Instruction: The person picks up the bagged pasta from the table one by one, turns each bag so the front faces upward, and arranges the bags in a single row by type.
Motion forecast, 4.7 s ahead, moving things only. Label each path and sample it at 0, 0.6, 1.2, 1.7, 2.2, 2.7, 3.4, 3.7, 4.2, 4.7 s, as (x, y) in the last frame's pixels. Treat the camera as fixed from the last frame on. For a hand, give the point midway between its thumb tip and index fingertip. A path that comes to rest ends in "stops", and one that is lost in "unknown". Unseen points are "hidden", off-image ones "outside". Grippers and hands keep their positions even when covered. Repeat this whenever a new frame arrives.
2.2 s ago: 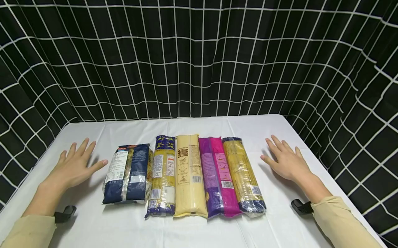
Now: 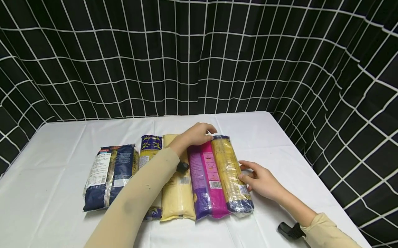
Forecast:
spaghetti bag with navy label: (230, 173) (231, 172) (242, 167) (238, 168) (235, 168) (235, 168) (242, 150) (247, 139) (251, 132) (252, 134)
left hand: (222, 134) (225, 136) (235, 127) (233, 130) (231, 128) (232, 128) (239, 132) (245, 127) (249, 125) (250, 128)
right hand: (244, 164) (244, 164) (248, 157) (242, 157) (247, 151) (246, 150) (252, 134) (256, 126) (259, 123) (259, 126)

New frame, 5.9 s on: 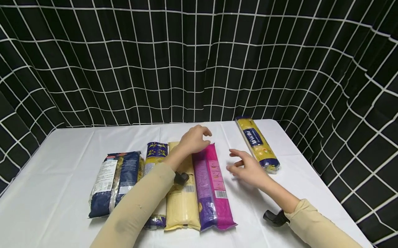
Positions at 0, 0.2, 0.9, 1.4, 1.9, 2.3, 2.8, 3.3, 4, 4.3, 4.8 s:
pink and purple spaghetti bag: (211, 185) (211, 185) (211, 184) (211, 181) (213, 181) (212, 181) (214, 180) (215, 178) (220, 169) (215, 167) (217, 160)
left hand: (218, 138) (214, 143) (213, 144) (213, 141) (217, 136) (216, 136) (218, 134) (222, 133) (227, 135) (222, 133) (216, 129)
right hand: (234, 155) (226, 163) (224, 161) (224, 159) (221, 156) (220, 155) (226, 149) (228, 147) (235, 141) stops

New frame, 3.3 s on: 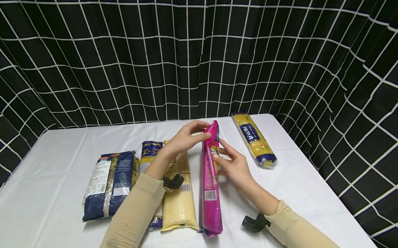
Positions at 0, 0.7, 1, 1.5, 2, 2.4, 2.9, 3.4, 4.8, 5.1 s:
pink and purple spaghetti bag: (211, 176) (215, 168) (210, 165) (212, 158) (222, 147) (232, 140) stops
left hand: (218, 130) (223, 132) (217, 130) (212, 126) (219, 125) (226, 121) (228, 123) (229, 125) (191, 135) (191, 141)
right hand: (224, 145) (231, 138) (232, 138) (230, 138) (236, 129) (243, 124) (245, 124) (244, 128) (198, 164) (192, 167)

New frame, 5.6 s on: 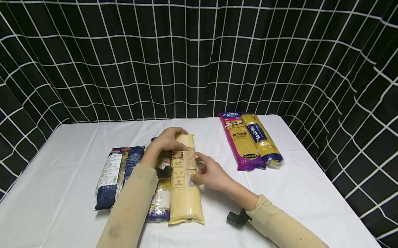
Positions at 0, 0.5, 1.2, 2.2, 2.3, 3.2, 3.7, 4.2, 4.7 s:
cream yellow spaghetti bag: (185, 177) (186, 176) (197, 172) (194, 170) (195, 169) (202, 160) (198, 154) (199, 153) (215, 143)
left hand: (198, 139) (200, 136) (205, 125) (206, 124) (206, 123) (212, 124) (205, 120) (204, 119) (213, 124)
right hand: (202, 160) (204, 156) (207, 150) (209, 143) (210, 142) (219, 133) (219, 134) (220, 134) (229, 124)

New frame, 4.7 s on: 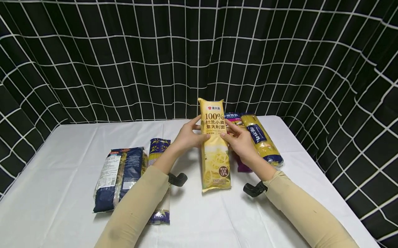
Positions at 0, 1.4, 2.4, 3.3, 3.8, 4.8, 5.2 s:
clear spaghetti bag with blue and gold ends: (158, 179) (158, 179) (158, 179) (156, 180) (156, 178) (167, 172) (174, 169)
left hand: (213, 125) (214, 128) (193, 132) (175, 144) (174, 140) (183, 128) (186, 124)
right hand: (229, 125) (231, 130) (212, 149) (175, 170) (179, 164) (187, 155) (191, 152)

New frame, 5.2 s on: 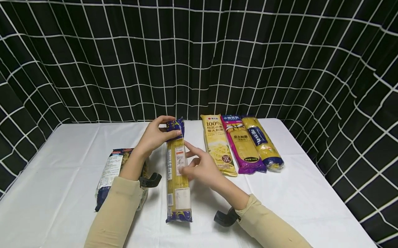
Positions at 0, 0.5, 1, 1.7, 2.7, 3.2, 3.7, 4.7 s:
clear spaghetti bag with blue and gold ends: (177, 169) (176, 169) (176, 169) (182, 168) (178, 168) (183, 163) (197, 149) (196, 140)
left hand: (189, 125) (187, 125) (187, 124) (193, 124) (188, 123) (191, 122) (204, 133) (200, 126)
right hand: (192, 153) (191, 149) (195, 144) (198, 142) (200, 140) (204, 138) (218, 128) (212, 124)

